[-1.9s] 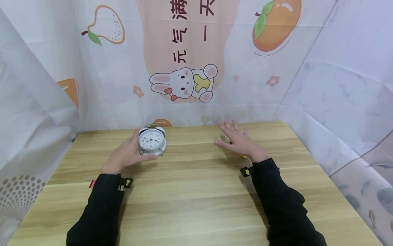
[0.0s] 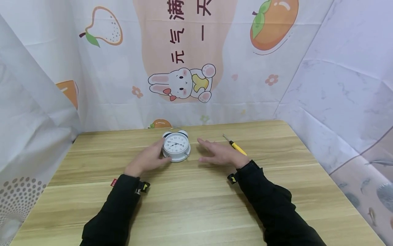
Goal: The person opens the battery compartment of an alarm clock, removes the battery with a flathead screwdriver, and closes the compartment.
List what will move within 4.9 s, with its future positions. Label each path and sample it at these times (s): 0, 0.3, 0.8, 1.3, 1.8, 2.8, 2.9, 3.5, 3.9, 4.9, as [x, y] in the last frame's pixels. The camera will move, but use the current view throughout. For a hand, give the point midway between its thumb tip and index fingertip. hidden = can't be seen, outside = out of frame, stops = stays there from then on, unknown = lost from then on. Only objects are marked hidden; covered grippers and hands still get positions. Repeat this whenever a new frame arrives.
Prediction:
white twin-bell alarm clock: [176, 146] [180, 146] [186, 148] [186, 148] [186, 148] [185, 149] [185, 149] [185, 148] stops
left hand: [172, 150] [176, 149] [183, 150] [183, 153] [180, 154] [179, 154] [179, 153] [180, 148] [179, 145] [185, 144]

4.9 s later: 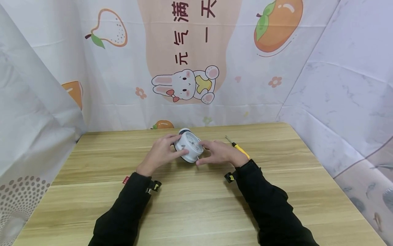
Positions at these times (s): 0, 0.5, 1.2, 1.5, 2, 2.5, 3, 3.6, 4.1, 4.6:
white twin-bell alarm clock: [189, 146] [190, 146] [191, 145] [191, 145] [191, 144] [190, 144] [191, 144] [192, 144] [194, 145] [196, 145]
left hand: [187, 145] [189, 142] [191, 142] [190, 141] [190, 142] [189, 142] [190, 143] [192, 146] [195, 147] [198, 151]
right hand: [200, 154] [200, 153] [199, 146] [200, 146] [199, 144] [199, 143] [199, 143] [200, 142] [203, 139] [204, 137]

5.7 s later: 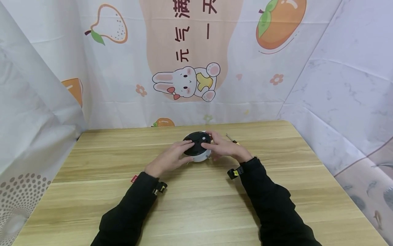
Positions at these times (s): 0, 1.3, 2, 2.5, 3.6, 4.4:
right hand: [207, 138] [207, 145] [206, 143] [206, 144] [198, 151] [198, 153]

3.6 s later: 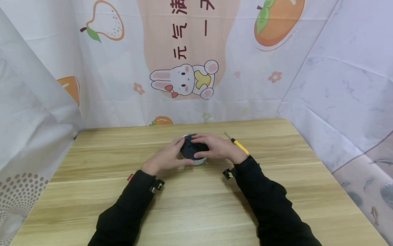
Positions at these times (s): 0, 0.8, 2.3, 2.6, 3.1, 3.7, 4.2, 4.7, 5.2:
black battery cover: [195, 155] [196, 155] [197, 154] [196, 154] [198, 153] [198, 150] [200, 147] stops

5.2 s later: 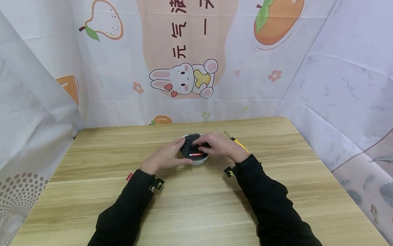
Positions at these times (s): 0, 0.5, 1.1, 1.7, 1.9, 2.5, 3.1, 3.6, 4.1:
black battery cover: [201, 146] [208, 135] [224, 137] [223, 143] stops
right hand: [199, 148] [212, 137] [228, 138] [227, 144] [227, 144] [228, 145] [233, 138] [237, 141] [238, 143]

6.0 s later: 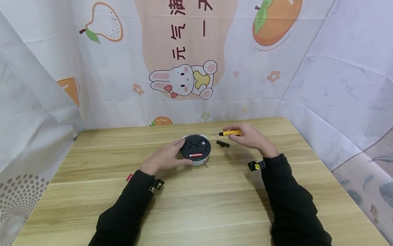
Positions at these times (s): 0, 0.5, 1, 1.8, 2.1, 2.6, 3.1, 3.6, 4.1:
yellow-handled screwdriver: [227, 133] [221, 144] [218, 146] [213, 142] [211, 142] [212, 143] [214, 145] [218, 148] [218, 149]
right hand: [230, 134] [225, 144] [223, 146] [216, 144] [214, 145] [214, 146] [215, 148] [220, 149] [221, 149]

